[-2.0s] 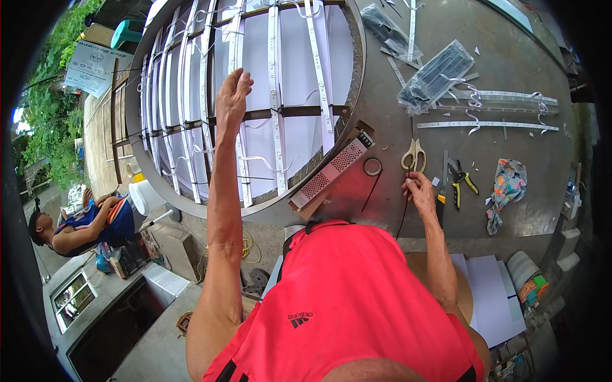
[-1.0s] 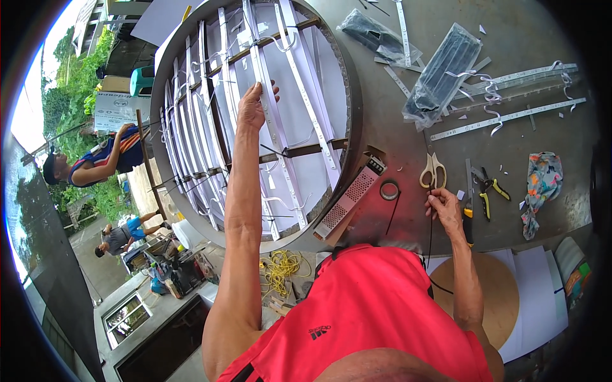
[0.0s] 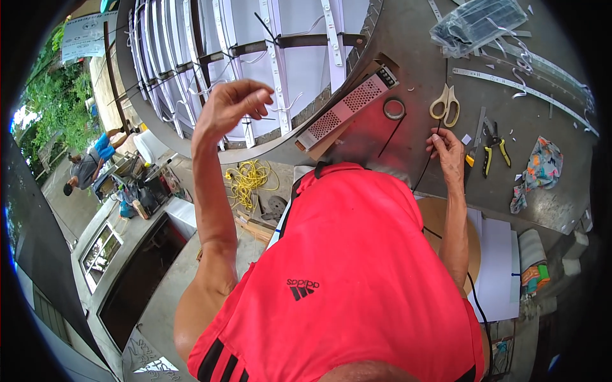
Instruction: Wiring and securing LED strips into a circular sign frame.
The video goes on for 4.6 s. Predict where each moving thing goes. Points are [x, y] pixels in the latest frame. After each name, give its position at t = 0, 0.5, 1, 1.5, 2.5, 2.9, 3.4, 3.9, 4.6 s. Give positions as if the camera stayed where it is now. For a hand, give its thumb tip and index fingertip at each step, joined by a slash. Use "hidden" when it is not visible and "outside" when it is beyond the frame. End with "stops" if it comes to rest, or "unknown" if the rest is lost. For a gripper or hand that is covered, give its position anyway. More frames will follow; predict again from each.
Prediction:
black cable tie: [437, 136] [431, 122] stops
black cable tie: [392, 136] [392, 136] [392, 136] [388, 133] [306, 88] [312, 78] [309, 83] [303, 90] [294, 99]
white LED strip: [274, 62] [274, 62] [274, 62] [274, 62] [274, 62] [279, 65] [289, 58] [286, 58] [292, 60]
left hand: [263, 87]/[268, 87] [285, 103]/[268, 90] [283, 104]/[276, 94] [277, 102]/[264, 84] [296, 81]/[293, 68] [298, 88]/[298, 76] [298, 86]/[301, 74] [291, 93]/[301, 79] [280, 93]/[292, 89]
right hand: [435, 135]/[432, 130] [432, 128]/[433, 121] [427, 133]/[426, 122] [411, 141]/[408, 131] [312, 87]/[320, 76] [313, 71]/[322, 71] [323, 77]/[316, 76] [316, 87]/[314, 82] [309, 95]/[307, 91]

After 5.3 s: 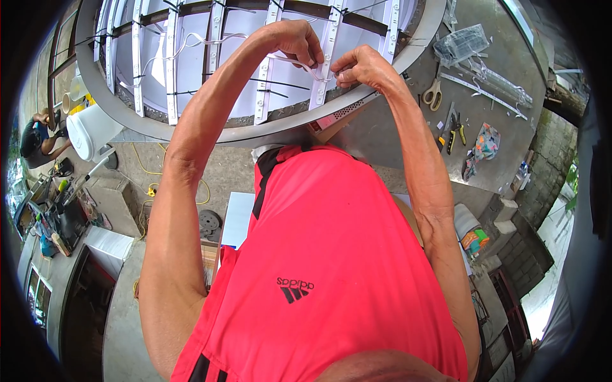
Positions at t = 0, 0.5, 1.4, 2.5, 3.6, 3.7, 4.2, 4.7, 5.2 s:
black cable tie: [323, 69] [325, 63] [333, 59] [320, 67] [323, 71] [322, 72] [324, 73] [326, 74] [337, 79]
left hand: [308, 65]/[321, 61] [307, 63]/[310, 61] [301, 61]/[301, 62] [307, 61]/[319, 64] [315, 68]/[320, 67] [315, 69]/[320, 68] [316, 71]/[321, 69] [319, 74]/[323, 72] [326, 79]/[327, 75]
right hand: [340, 77]/[334, 68] [341, 59]/[342, 59] [347, 54]/[348, 59] [336, 73]/[328, 66] [334, 72]/[328, 69] [334, 73]/[328, 69] [334, 73]/[328, 71] [334, 75]/[330, 72] [337, 70]/[340, 74]

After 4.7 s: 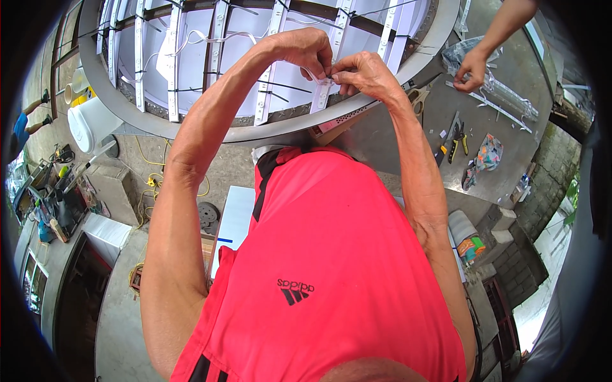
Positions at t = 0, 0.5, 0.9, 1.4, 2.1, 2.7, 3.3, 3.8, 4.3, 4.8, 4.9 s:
black cable tie: [423, 119] [423, 119] [423, 119] [423, 119] [423, 119] [423, 119] [423, 119] [431, 129] [412, 126] [411, 108] [410, 108]
white LED strip: [388, 26] [388, 26] [388, 26] [388, 26] [388, 26] [388, 26] [388, 26] [388, 26] outside outside outside
left hand: [321, 76]/[326, 74] [329, 82]/[330, 77] [328, 81]/[333, 75] [331, 78]/[336, 73] [330, 78]/[334, 69] [327, 77]/[332, 74] [329, 69]/[340, 62] [366, 46]/[370, 26] [395, 0]/outside outside outside
right hand: [337, 77]/[333, 75] [341, 73]/[343, 77] [341, 78]/[340, 77] [348, 78]/[348, 78] [344, 79]/[348, 77] [346, 82]/[340, 83] [362, 79]/[357, 75] [440, 142]/[437, 136] [419, 138]/[421, 136] [415, 104]/[420, 101] [415, 104]/[420, 102]

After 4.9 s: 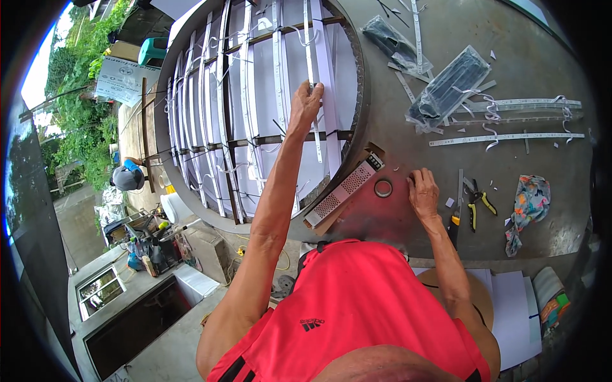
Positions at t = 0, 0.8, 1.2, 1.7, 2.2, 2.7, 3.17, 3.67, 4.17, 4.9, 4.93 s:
black cable tie: [409, 184] [416, 216] stops
white LED strip: [280, 81] [280, 81] [280, 81] [280, 81] [280, 81] [280, 81] [280, 81] [280, 81] [280, 81] [267, 78] [266, 78]
left hand: [321, 83]/[319, 87] [315, 81]/[319, 90] [300, 73]/[299, 75] [259, 31]/[257, 27] [258, 9]/[262, 7] outside/[270, 1] outside outside [266, 0]/[269, 2] stops
right hand: [410, 180]/[414, 176] [414, 175]/[415, 171] [415, 177]/[416, 173] [427, 86]/[422, 76] [424, 81]/[418, 76] [418, 130]/[412, 127] [416, 129]/[410, 127] [415, 131]/[409, 128] [419, 132]/[412, 133] stops

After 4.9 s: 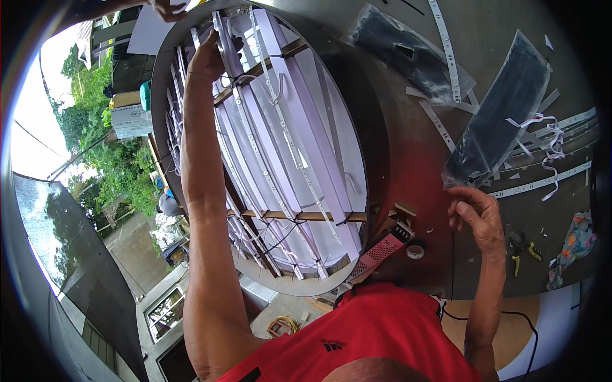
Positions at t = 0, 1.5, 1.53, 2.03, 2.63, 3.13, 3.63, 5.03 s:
black cable tie: [453, 265] [453, 265] [453, 265] [453, 265] [459, 235] [458, 284] [443, 264] [443, 264]
white LED strip: [288, 132] [288, 132] [288, 132] [288, 132] [288, 132] [319, 134] [328, 135] [335, 102]
white LED strip: [253, 143] [260, 149] [262, 149] [283, 175] stops
left hand: [213, 32]/[229, 33] [225, 29]/[235, 29] [228, 29]/[237, 29] [208, 55]/[213, 51] [356, 287]/[359, 277] [331, 174]/[321, 158] [339, 174]/[330, 150] [347, 187]/[335, 169]
right hand: [460, 205]/[451, 193] [467, 220]/[461, 206] [467, 220]/[461, 207] [461, 244]/[469, 230] [461, 224]/[465, 222] [486, 241]/[488, 227] [504, 206]/[508, 196] [277, 46]/[293, 24]

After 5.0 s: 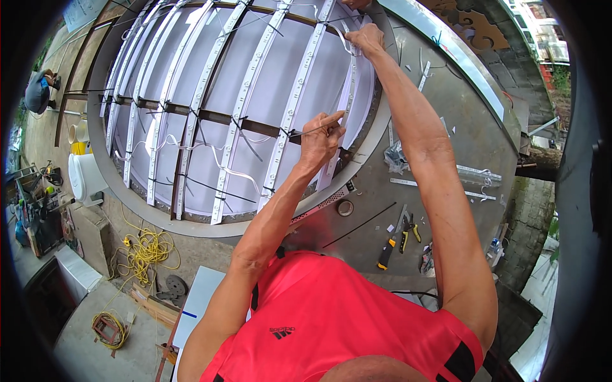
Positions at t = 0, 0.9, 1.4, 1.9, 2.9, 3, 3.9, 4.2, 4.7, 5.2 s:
white LED strip: [352, 84] [358, 84] [344, 101] [347, 82] [348, 83] [348, 82] [348, 83] [347, 83] [347, 84] [343, 111]
right hand: [347, 34]/[361, 35] [369, 40]/[374, 47] [350, 41]/[357, 46] [354, 43]/[358, 48] [336, 32]/[334, 29] [338, 30]/[334, 27] [352, 39]/[368, 35] [355, 40]/[365, 33] [354, 38]/[362, 39] [345, 104]/[364, 104]

